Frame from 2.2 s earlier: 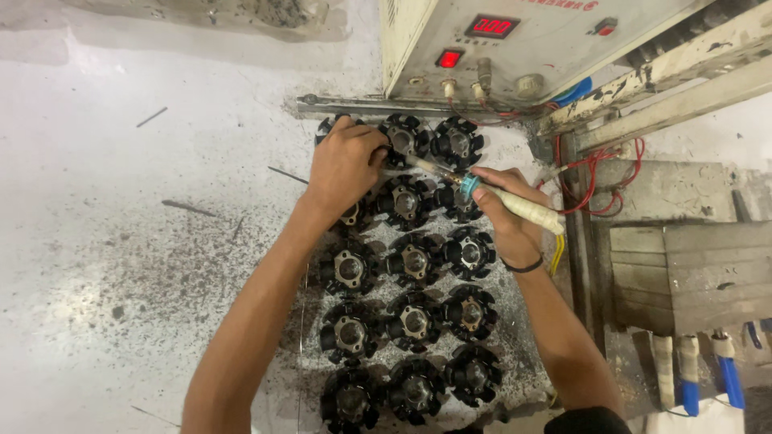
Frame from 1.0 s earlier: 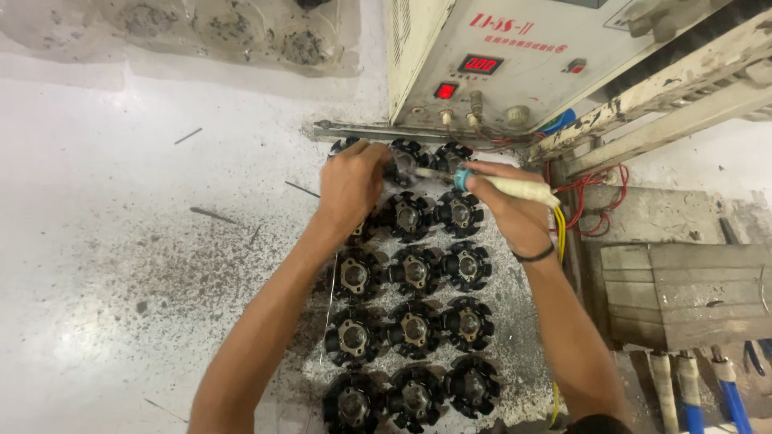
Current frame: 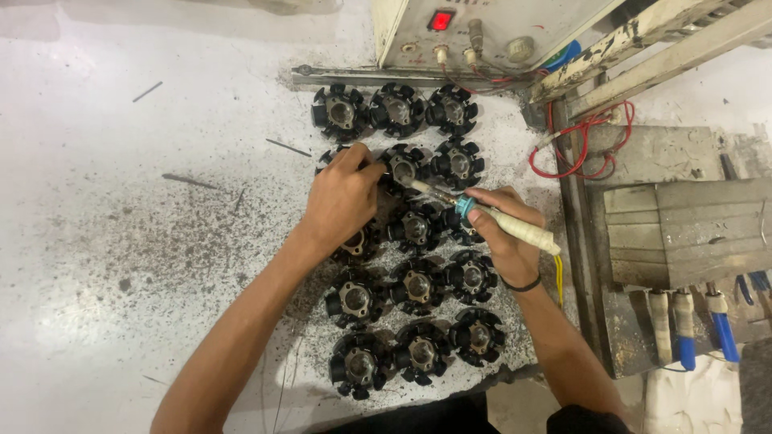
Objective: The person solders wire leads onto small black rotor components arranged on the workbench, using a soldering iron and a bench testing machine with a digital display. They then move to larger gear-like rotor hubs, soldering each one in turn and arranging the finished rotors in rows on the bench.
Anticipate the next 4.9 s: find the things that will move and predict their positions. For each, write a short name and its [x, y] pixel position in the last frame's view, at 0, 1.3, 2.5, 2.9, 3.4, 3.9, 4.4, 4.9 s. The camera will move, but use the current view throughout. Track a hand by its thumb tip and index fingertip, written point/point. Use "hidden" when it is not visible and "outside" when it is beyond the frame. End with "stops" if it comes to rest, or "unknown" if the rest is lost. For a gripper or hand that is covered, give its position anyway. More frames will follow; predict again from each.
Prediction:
soldering iron with white handle and teal collar: [480, 213] [465, 205] [494, 279] [496, 276] [495, 283] [492, 288] [484, 278] [508, 347]
thin solder wire: [287, 356] [287, 369] [290, 393] hidden hidden hidden hidden hidden
left hand: [370, 179]/[380, 174] [382, 190]/[388, 176] [389, 233]/[390, 219] [391, 242]/[392, 226] [377, 250]/[390, 233] [386, 257]/[398, 241] [392, 257]/[403, 235] [370, 303]/[386, 286]
right hand: [471, 214]/[472, 190] [452, 201]/[452, 181] [485, 277]/[489, 251] [488, 275]/[492, 251] [488, 286]/[490, 261] [481, 288]/[483, 263] [469, 276]/[469, 250] [499, 346]/[501, 315]

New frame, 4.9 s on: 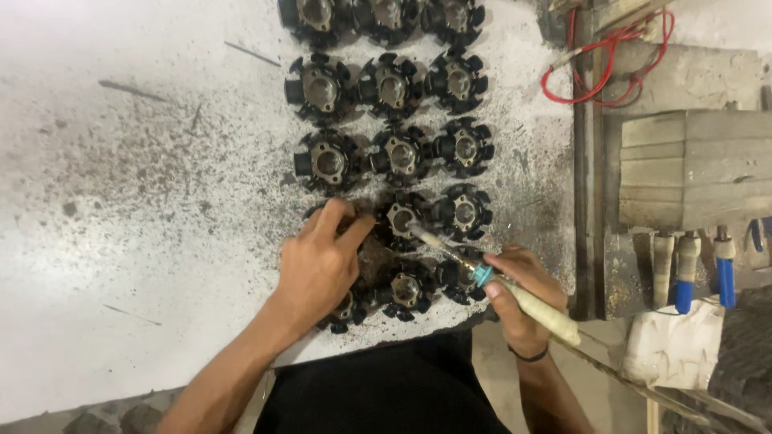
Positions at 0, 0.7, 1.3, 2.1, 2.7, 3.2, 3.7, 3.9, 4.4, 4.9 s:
soldering iron with white handle and teal collar: [496, 285] [477, 289] [474, 283] [487, 375] [476, 384] [467, 366] [434, 362] [427, 378] [412, 392] [406, 394]
left hand: [349, 236]/[367, 218] [367, 244]/[380, 229] [364, 242]/[383, 226] [350, 317]/[371, 292] [371, 332]/[388, 309] [377, 319]/[393, 297] [300, 327]/[310, 308] [301, 335]/[312, 312] [311, 337]/[318, 318] [314, 341]/[320, 324]
right hand: [486, 283]/[491, 252] [468, 287]/[471, 259] [460, 279]/[465, 254] [479, 376]/[483, 344] [466, 381]/[470, 353] [459, 362]/[465, 336] [424, 373]/[423, 339] [419, 379]/[417, 349] [402, 383]/[405, 357] [393, 386]/[397, 360]

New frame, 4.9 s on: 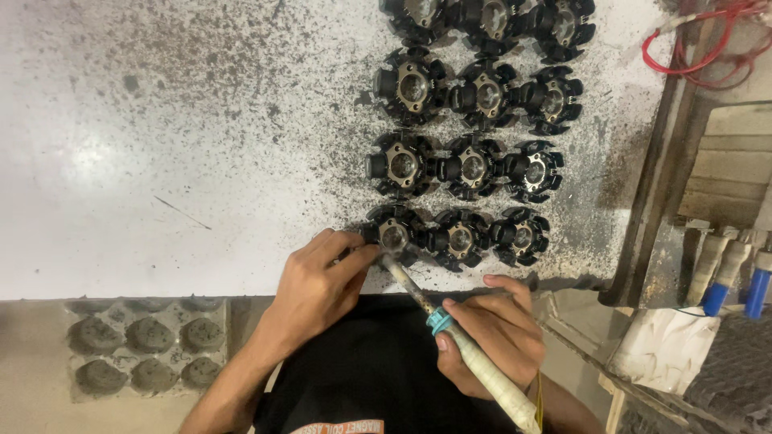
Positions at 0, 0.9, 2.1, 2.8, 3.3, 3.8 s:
soldering iron with white handle and teal collar: [455, 338] [487, 256] [476, 252] [512, 173] [512, 147] [508, 140]
left hand: [350, 276]/[361, 260] [361, 210]/[370, 190] [376, 201]/[379, 186] [364, 92]/[386, 74] [383, 110]/[392, 105] [386, 101]/[402, 92]
right hand: [442, 328]/[449, 304] [476, 255]/[484, 222] [461, 241]/[470, 216] [508, 171]/[515, 142] [506, 145]/[512, 120] [503, 132]/[505, 112]

